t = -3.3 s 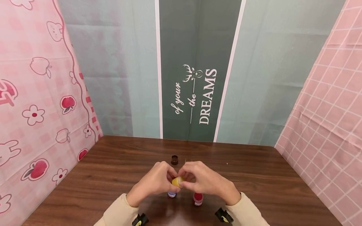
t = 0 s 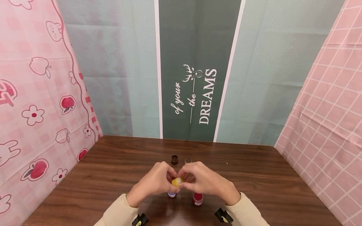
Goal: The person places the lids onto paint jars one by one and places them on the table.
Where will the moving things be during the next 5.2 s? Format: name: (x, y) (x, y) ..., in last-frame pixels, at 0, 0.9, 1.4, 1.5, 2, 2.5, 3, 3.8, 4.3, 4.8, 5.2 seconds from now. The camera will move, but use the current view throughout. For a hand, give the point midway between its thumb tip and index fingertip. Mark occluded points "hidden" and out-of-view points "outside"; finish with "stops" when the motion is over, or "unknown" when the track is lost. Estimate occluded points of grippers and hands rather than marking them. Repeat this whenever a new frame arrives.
yellow paint jar: (175, 183) (176, 183) (175, 183) (175, 182) (175, 182) (175, 181) (175, 180) (168, 171) (155, 172) (155, 173) (155, 175)
clear plastic lid: (179, 181) (179, 182) (179, 181) (179, 180) (179, 181) (179, 180) (178, 180) (169, 169) (156, 170) stops
left hand: (183, 190) (182, 190) (182, 190) (182, 189) (182, 189) (182, 189) (182, 187) (173, 177) (158, 178) (158, 177) (168, 163)
right hand: (182, 186) (183, 186) (183, 186) (182, 185) (183, 186) (182, 186) (183, 184) (186, 171) (192, 168) stops

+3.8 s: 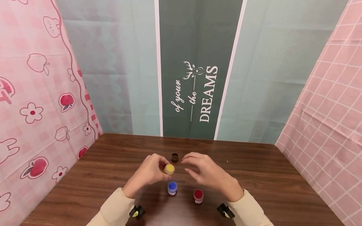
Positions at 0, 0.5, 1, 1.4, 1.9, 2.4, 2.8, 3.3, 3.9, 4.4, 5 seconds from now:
yellow paint jar: (169, 170) (156, 170) stops
clear plastic lid: (170, 168) (156, 168) stops
brown paint jar: (175, 158) (175, 158) (175, 158) (175, 158) (175, 158) (176, 157) (176, 158) (176, 157) (177, 162) (179, 168) (183, 173)
clear plastic lid: (189, 159) (189, 159) (189, 159) (189, 159) (189, 159) (189, 159) (189, 160) (189, 161) (191, 164) (191, 164) (186, 171)
left hand: (174, 176) (159, 176) (158, 176) (168, 161) (175, 159) (178, 160) (179, 160) (180, 160) (182, 167) (184, 174) (186, 180)
right hand: (187, 170) (192, 167) (195, 166) (195, 166) (194, 165) (194, 162) (191, 161) (193, 164) (193, 169) (193, 167) (188, 175)

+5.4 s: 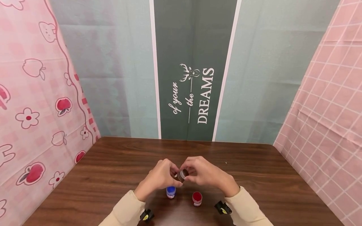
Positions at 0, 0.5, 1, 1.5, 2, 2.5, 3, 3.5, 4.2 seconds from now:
brown paint jar: (180, 176) (180, 179) (180, 181) stops
clear plastic lid: (184, 174) (184, 176) (183, 179) stops
left hand: (185, 184) (185, 186) (185, 189) stops
right hand: (186, 179) (185, 180) (185, 185) (185, 186) (186, 188) (185, 185) stops

